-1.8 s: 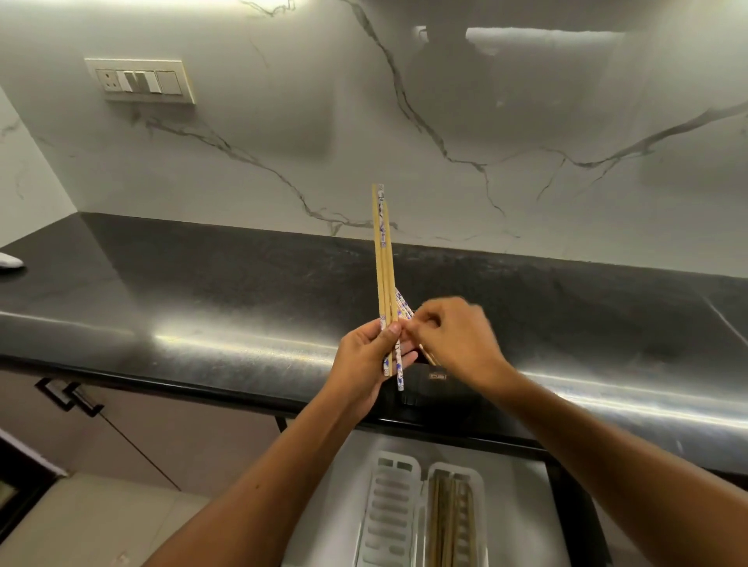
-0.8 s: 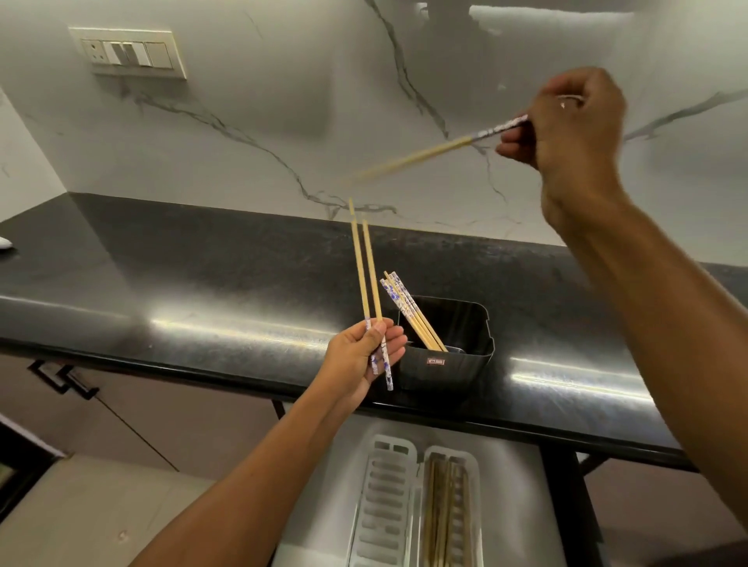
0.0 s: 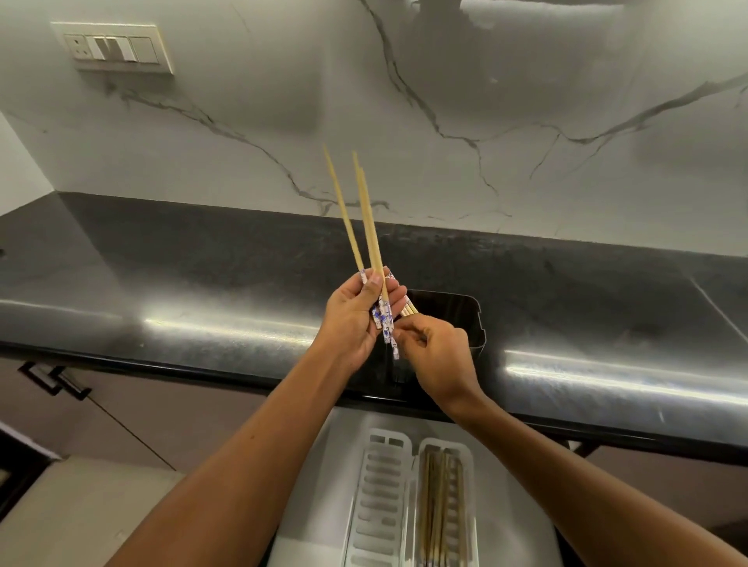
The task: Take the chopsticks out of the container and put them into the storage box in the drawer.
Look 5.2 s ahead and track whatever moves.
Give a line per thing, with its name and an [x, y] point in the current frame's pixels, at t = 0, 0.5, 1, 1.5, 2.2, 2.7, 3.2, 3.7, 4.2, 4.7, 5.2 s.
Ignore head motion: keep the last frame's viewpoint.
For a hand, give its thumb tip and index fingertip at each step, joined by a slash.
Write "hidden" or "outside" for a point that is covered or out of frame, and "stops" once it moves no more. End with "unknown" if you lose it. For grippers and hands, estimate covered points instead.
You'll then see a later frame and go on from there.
bunch of wooden chopsticks with blue patterned ends: [370, 255] [410, 270] [351, 282] [344, 302] [342, 319] [371, 496] [381, 523] [383, 525] [383, 504] stops
bunch of wooden chopsticks with blue patterned ends: [409, 309] [409, 309] [409, 309] [409, 309] [409, 309] [409, 309] [409, 309] [409, 309] [409, 309] [409, 309] [403, 290]
left hand: [376, 275]/[391, 272] [409, 307]/[419, 312] [356, 315]/[358, 317] [346, 334]/[353, 333] [344, 363]/[353, 363] [375, 547]/[362, 559] [381, 559]/[371, 562] outside/[360, 566] [361, 358]/[374, 367] [370, 305]/[382, 307] [381, 286]/[394, 285]
right hand: [396, 326]/[390, 325] [397, 245]/[393, 249] [343, 276]/[344, 282] [337, 305]/[342, 313] [335, 336]/[342, 344] [359, 499]/[367, 505] [378, 535]/[382, 521] [394, 512]/[394, 516] [434, 329]/[427, 336] [411, 300]/[409, 298] [397, 303]/[402, 303]

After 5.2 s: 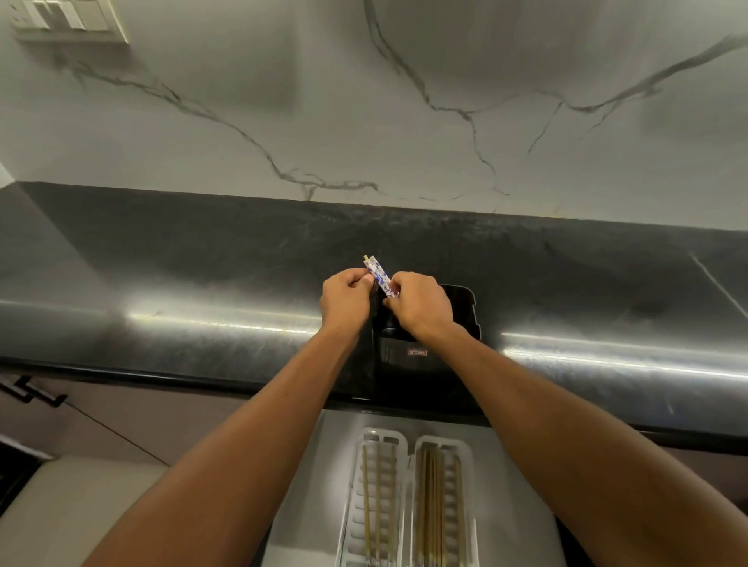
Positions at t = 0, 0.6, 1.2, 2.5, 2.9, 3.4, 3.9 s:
bunch of wooden chopsticks with blue patterned ends: [388, 289] [417, 258] [325, 250] [380, 283] [381, 282] [376, 288] [327, 276]
left hand: [367, 279]/[381, 278] [384, 267]/[391, 261] [337, 274]/[349, 272] [388, 308]/[400, 305] [386, 314]/[401, 309] [380, 320]/[393, 314] [337, 298]/[348, 296]
right hand: [385, 298]/[391, 297] [411, 225]/[410, 229] [389, 311]/[396, 304] [385, 182]/[380, 152] [396, 154]/[398, 122] [372, 207]/[374, 193] [443, 112]/[453, 108]

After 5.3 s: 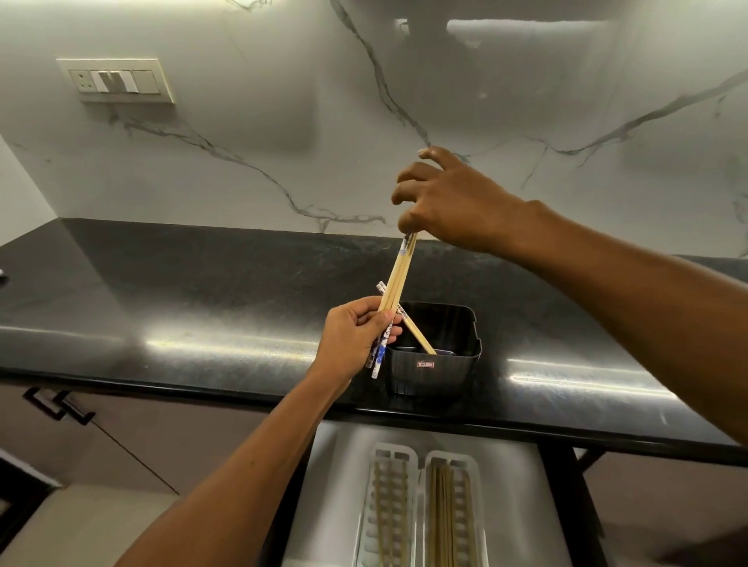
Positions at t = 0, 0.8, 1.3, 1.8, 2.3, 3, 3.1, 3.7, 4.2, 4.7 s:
bunch of wooden chopsticks with blue patterned ends: [393, 298] [385, 270] [392, 284] [375, 309] [349, 320] [335, 379] [333, 411] [382, 488] [399, 478] [399, 478]
left hand: [390, 310]/[396, 300] [381, 296]/[386, 287] [394, 312]/[401, 297] [372, 339]/[384, 329] [350, 347]/[353, 354] [349, 443]/[360, 436] [355, 495]/[367, 494] [392, 546]/[388, 565] [380, 537]/[389, 554] [369, 390]/[380, 396]
right hand: [414, 230]/[398, 222] [398, 324]/[394, 329] [400, 339]/[398, 346] [365, 285]/[365, 288] [348, 315]/[346, 326] [337, 399]/[335, 412] [338, 445]/[337, 456] [391, 512]/[392, 517] [389, 480]/[389, 495] [413, 314]/[422, 316]

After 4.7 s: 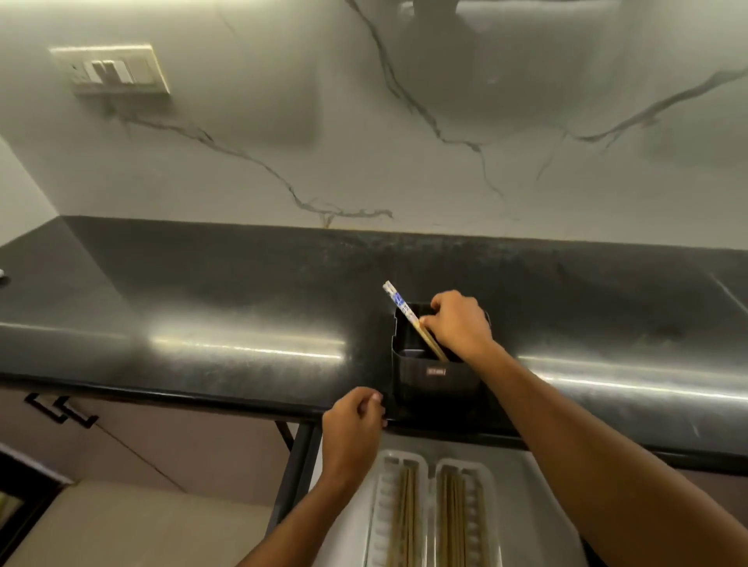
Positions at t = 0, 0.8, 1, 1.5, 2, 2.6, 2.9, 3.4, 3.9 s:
pair of wooden chopsticks with blue patterned ends: [417, 324] [421, 264] [402, 305] [392, 311] [365, 320] [367, 336] [370, 345] [403, 518] [402, 548]
left hand: [375, 399]/[388, 406] [393, 303]/[412, 322] [389, 271]/[435, 291] [389, 288]/[399, 281] [372, 324]/[380, 315] [367, 371]/[373, 369] [374, 389]/[378, 390] outside outside
right hand: [423, 317]/[432, 318] [417, 267]/[412, 268] [408, 299]/[389, 287] [427, 318]/[404, 301] [360, 297]/[356, 299] [362, 328]/[364, 332] [367, 339]/[371, 346] [400, 495]/[399, 504] [417, 522]/[410, 525]

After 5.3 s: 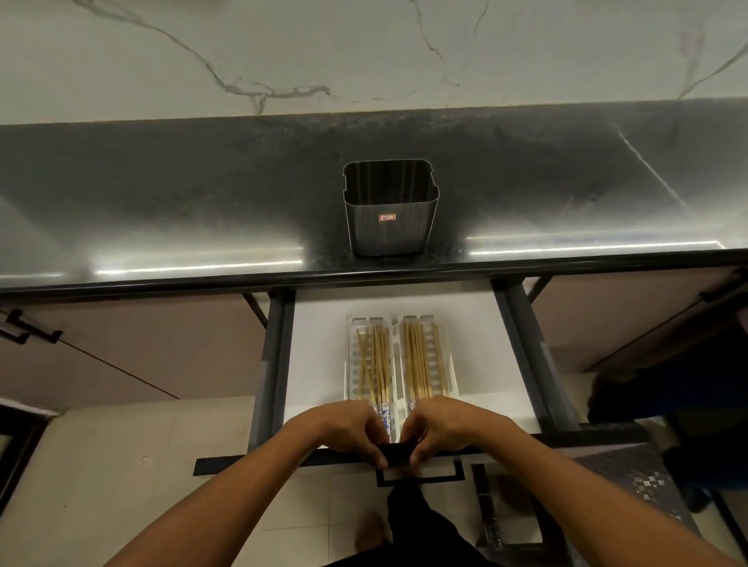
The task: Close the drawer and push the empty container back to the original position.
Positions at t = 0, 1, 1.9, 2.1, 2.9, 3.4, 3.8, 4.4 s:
black plastic container: [390, 208] [390, 208] [390, 208] [390, 208] [392, 201] [381, 144] [379, 81] [373, 86]
white drawer with black handle: [401, 380] [399, 325] [394, 299] [397, 297] [397, 297] [397, 297] hidden hidden
left hand: [387, 463]/[389, 454] [379, 359]/[373, 310] [345, 303]/[360, 259] [347, 294]/[360, 256] [354, 212]/[363, 187] [345, 140]/[367, 117] [345, 74]/[361, 57] [342, 82]/[351, 71]
right hand: [409, 460]/[402, 448] [404, 360]/[410, 308] [429, 281]/[424, 254] [431, 274]/[423, 250] [440, 204]/[430, 194] [422, 145]/[411, 134] [415, 82]/[407, 72] [400, 86]/[399, 73]

